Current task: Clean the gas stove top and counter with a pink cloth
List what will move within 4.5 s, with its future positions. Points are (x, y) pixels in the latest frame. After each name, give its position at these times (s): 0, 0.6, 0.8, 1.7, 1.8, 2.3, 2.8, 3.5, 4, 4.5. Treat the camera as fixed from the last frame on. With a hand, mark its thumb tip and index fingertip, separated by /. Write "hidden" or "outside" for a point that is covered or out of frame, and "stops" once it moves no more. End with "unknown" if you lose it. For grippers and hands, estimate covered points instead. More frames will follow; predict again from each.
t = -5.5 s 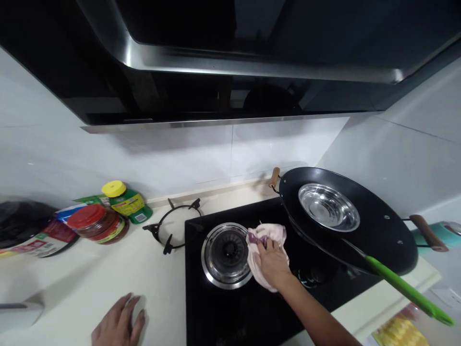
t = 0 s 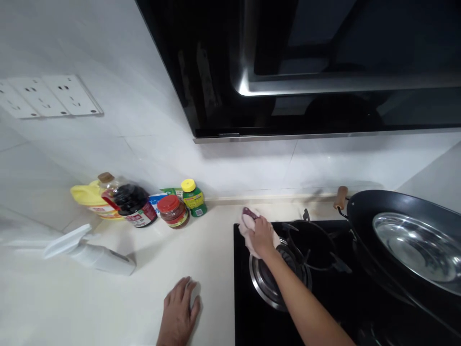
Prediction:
pink cloth: (255, 232) (227, 287) (213, 309) (231, 268) (226, 260) (262, 211) (248, 214) (207, 257) (251, 222) (243, 228)
left hand: (195, 297)/(195, 283) (195, 297)/(196, 283) (191, 297)/(194, 283) (244, 280)/(246, 262) (235, 267)/(240, 253) (280, 226)/(278, 214) (261, 224)/(262, 215) (216, 270)/(219, 258) (262, 229)/(262, 223) (256, 239)/(255, 226)
right hand: (252, 230)/(252, 222) (221, 311)/(217, 285) (220, 295)/(218, 277) (299, 309)/(296, 297) (299, 309)/(295, 296) (298, 310)/(295, 296) (302, 314)/(298, 301) (299, 311)/(296, 299) stops

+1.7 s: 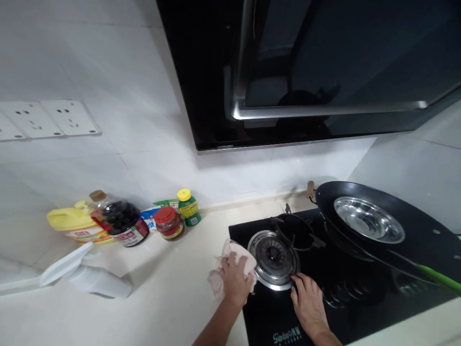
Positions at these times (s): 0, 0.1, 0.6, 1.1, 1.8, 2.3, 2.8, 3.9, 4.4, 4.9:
pink cloth: (233, 268) (227, 262) (253, 213) (240, 217) (209, 263) (245, 223) (238, 230) (220, 218) (211, 232) (225, 278)
left hand: (247, 276)/(246, 259) (237, 266)/(239, 252) (269, 223)/(266, 213) (253, 224)/(253, 217) (219, 273)/(220, 262) (255, 227)/(255, 222) (251, 238)/(249, 226) (229, 226)/(225, 219) (214, 241)/(212, 226) (235, 292)/(232, 273)

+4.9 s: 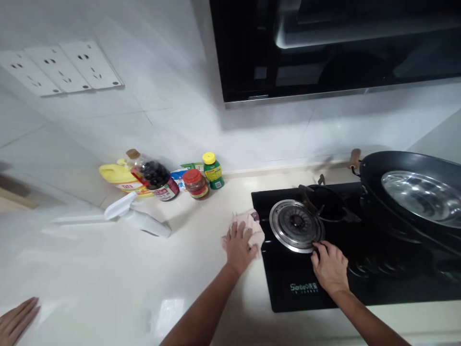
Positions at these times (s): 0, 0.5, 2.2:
pink cloth: (245, 233) (231, 267) (248, 287)
left hand: (254, 245)/(251, 230) (228, 283)/(232, 271) unknown
right hand: (315, 252)/(313, 245) (314, 253)/(313, 246) outside/(237, 300)

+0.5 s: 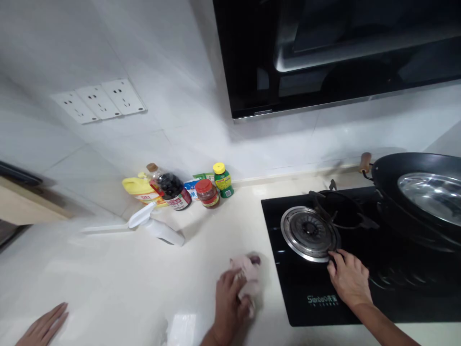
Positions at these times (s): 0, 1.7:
pink cloth: (246, 276) (264, 297)
right hand: (332, 262)/(330, 255) outside/(252, 310)

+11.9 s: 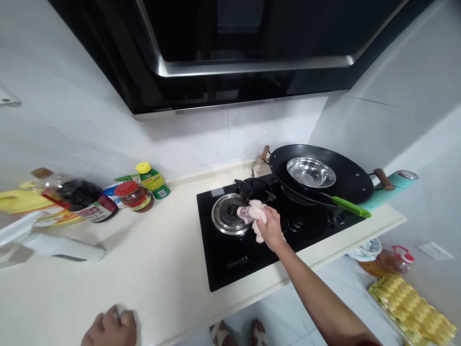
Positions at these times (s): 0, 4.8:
pink cloth: (254, 216) (318, 223)
right hand: (258, 221)/(258, 211) (317, 223)/(315, 213)

